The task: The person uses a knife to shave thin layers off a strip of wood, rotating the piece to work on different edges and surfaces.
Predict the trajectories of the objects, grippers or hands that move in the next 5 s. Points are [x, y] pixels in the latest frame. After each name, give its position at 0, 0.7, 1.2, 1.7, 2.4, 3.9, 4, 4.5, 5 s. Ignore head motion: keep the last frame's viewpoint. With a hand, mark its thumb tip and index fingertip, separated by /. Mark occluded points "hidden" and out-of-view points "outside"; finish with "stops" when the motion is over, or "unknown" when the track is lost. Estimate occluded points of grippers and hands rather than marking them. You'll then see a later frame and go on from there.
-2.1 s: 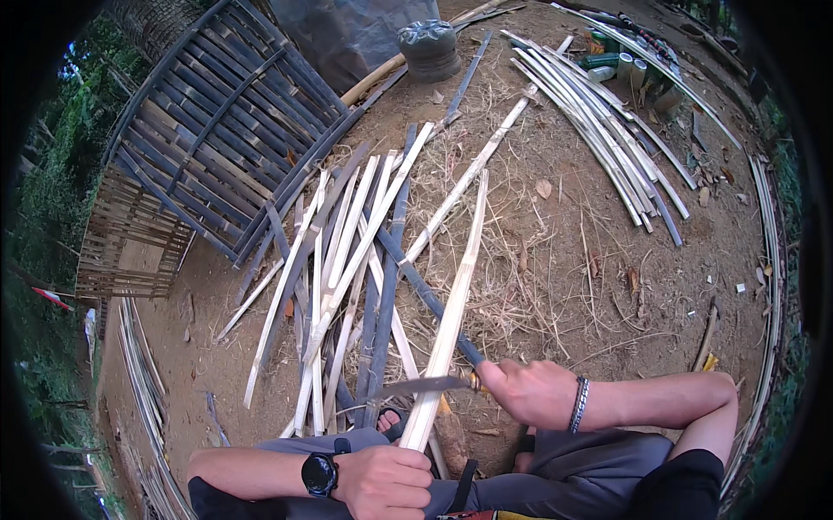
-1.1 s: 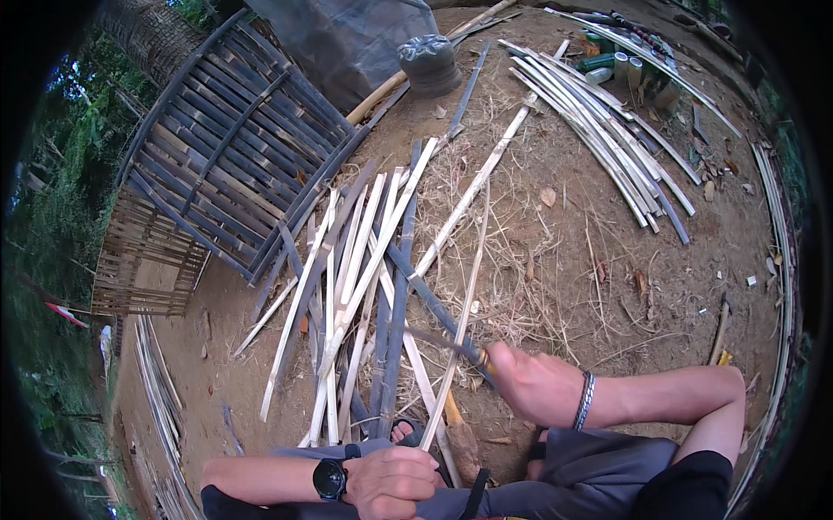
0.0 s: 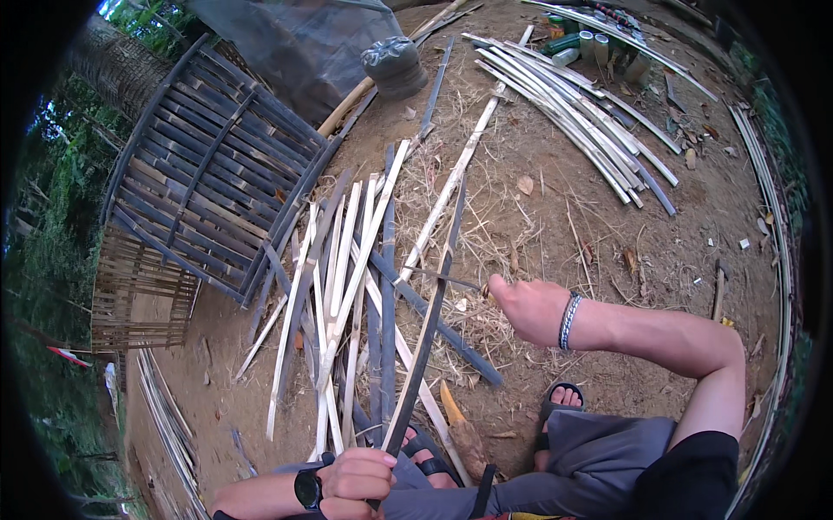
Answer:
bamboo strip with one dark and one pale face: [428, 331] [425, 317] [381, 324] [395, 330] [392, 345] [373, 366] [373, 360] [363, 347] [298, 342]
knife with yellow handle: [471, 286] [491, 244] [406, 349] [458, 285] [437, 329] [448, 325] [424, 361] [455, 281] [475, 259]
left hand: outside/[369, 513] outside/[325, 483] [306, 505]/[317, 449] [351, 516]/[346, 468] [372, 516]/[353, 474] outside outside outside [143, 419]/[189, 449]
right hand: [516, 322]/[508, 306] [511, 270]/[511, 260] [438, 362]/[447, 344] [465, 332]/[471, 319] [461, 382]/[463, 367] [453, 356]/[462, 346] [444, 372]/[453, 363] [459, 314]/[466, 307] [479, 289]/[487, 283]

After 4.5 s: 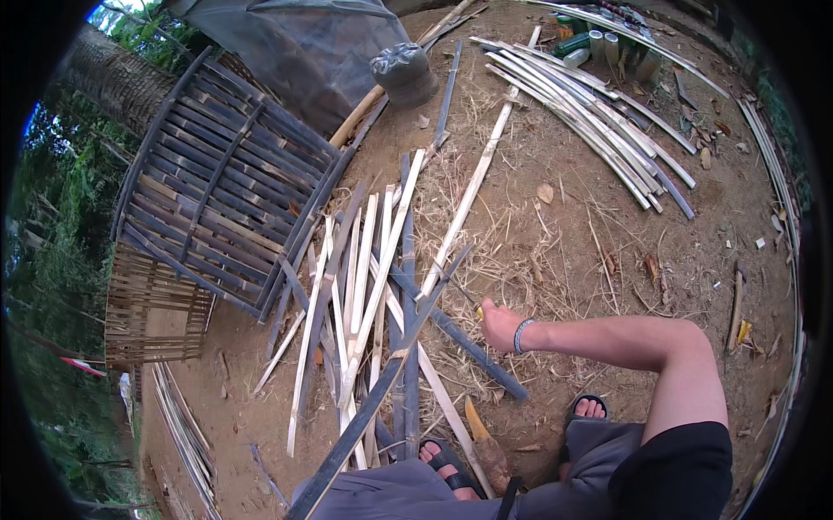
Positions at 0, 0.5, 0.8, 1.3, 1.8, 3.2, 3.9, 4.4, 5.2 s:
bamboo strip with one dark and one pale face: [385, 380] [317, 376] [433, 436] [449, 400] [441, 400] [450, 392] [425, 385] [433, 393] [436, 392]
knife with yellow handle: [471, 300] [491, 277] [543, 272] [526, 350] [528, 358] [547, 335] [489, 375] [491, 365] [513, 340]
left hand: outside [162, 459]/[211, 486] outside outside outside outside [195, 487]/[234, 513] [207, 508]/outside outside
right hand: [477, 334]/[484, 326] [496, 308]/[504, 300] [548, 311]/[560, 304] [537, 369]/[546, 359] [530, 373]/[540, 367] [543, 352]/[552, 347] [506, 395]/[513, 375] [506, 389]/[510, 363] [519, 369]/[528, 356]

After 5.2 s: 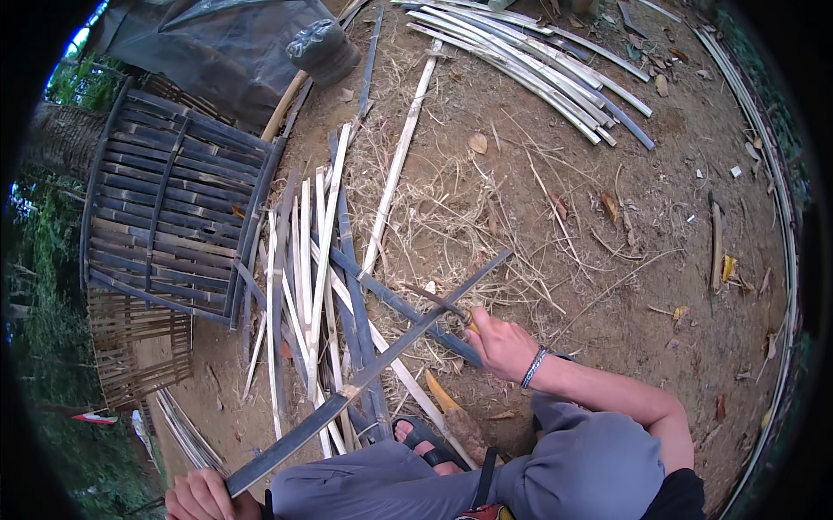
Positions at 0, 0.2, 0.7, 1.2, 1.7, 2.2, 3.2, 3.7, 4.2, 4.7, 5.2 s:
bamboo strip with one dark and one pale face: [354, 386] [355, 389] [353, 386] [352, 376] [356, 376] [356, 374] [353, 376] [356, 374] [352, 380] [183, 429] [276, 519]
knife with yellow handle: [456, 309] [451, 322] [456, 317] [476, 298] [487, 284] [494, 281] [449, 313] [514, 270] [489, 290] [490, 178] [349, 143]
left hand: outside outside [163, 518]/outside [155, 504]/outside [158, 514]/outside [155, 509]/outside [153, 505]/outside [156, 504]/outside [155, 511]/outside [109, 435]/[147, 461] outside
right hand: [467, 341]/[476, 325] [470, 335]/[479, 322] [476, 327]/[488, 319] [480, 319]/[490, 310] [491, 305]/[502, 298] [497, 299]/[507, 292] [472, 331]/[483, 324] [505, 293]/[515, 291] [496, 307]/[507, 306] [487, 215]/[503, 207] [354, 194]/[380, 196]

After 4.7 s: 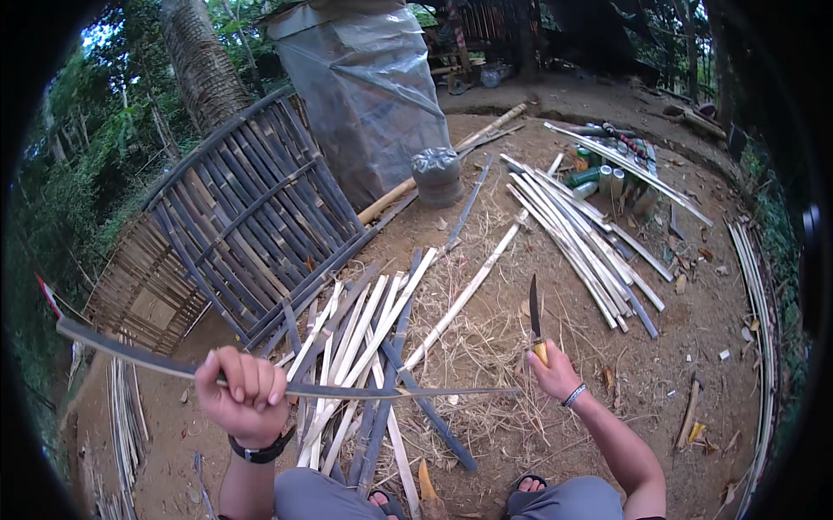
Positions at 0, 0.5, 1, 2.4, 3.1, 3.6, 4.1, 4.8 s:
bamboo strip with one dark and one pale face: [302, 390] [347, 487] [371, 486] [416, 453] [427, 450] stops
knife with yellow handle: [536, 331] [477, 278] [488, 433] [501, 393] [511, 384] [515, 382] [491, 392] [495, 382]
left hand: [200, 349]/[226, 394] outside outside outside outside outside outside outside
right hand: [527, 353]/[537, 353] [467, 309]/[477, 317] [481, 442]/[497, 434] [500, 408]/[507, 400] [508, 399]/[515, 392] [518, 391]/[524, 383] [494, 408]/[502, 400] [511, 391]/[505, 384]

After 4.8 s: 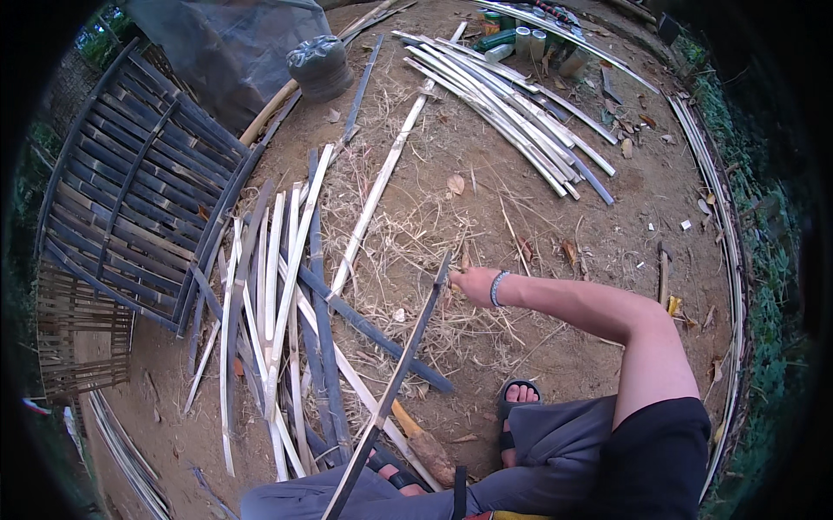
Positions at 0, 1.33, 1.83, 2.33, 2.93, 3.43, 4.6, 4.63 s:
bamboo strip with one dark and one pale face: [384, 408] [433, 426] [476, 414] [487, 406] [482, 412] [440, 415] [439, 400] [436, 401]
knife with yellow handle: [444, 283] [545, 307] [548, 355] [563, 341] [547, 351] [529, 363] [511, 372] [515, 365]
right hand: [466, 289]/[457, 282] [547, 332]/[559, 326] [547, 361]/[558, 362] [562, 357]/[570, 358] [546, 362]/[555, 360] [529, 374]/[537, 372] [519, 377]/[529, 373] [519, 375]/[529, 372]

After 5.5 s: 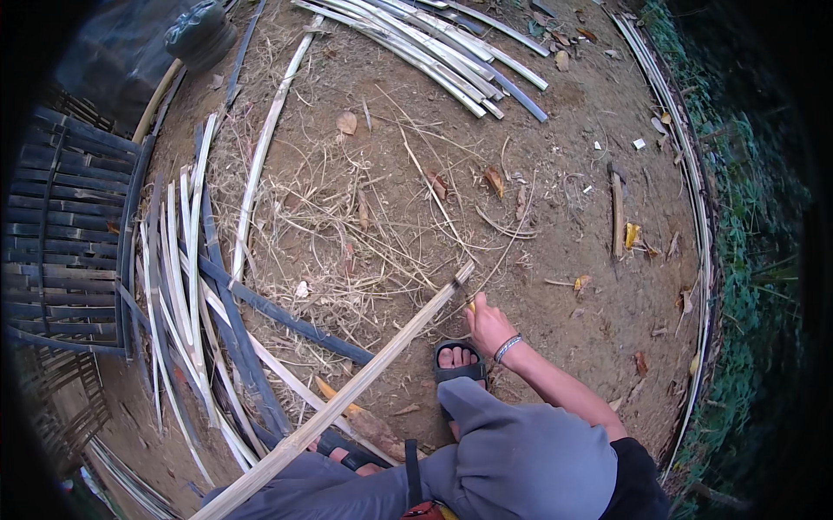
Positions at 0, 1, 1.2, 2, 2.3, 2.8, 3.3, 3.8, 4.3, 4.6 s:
knife with yellow handle: [467, 296] [462, 305] [479, 284] [432, 338] [439, 330] [439, 331] [460, 302] [447, 319] [464, 302] [467, 299]
right hand: [467, 310]/[480, 309] [464, 318]/[475, 314] [479, 302]/[489, 302] [441, 348]/[453, 339] [446, 346]/[455, 335] [445, 348]/[455, 339] [462, 323]/[471, 314] [457, 332]/[467, 323] [466, 316]/[476, 310] [471, 315]/[480, 310]

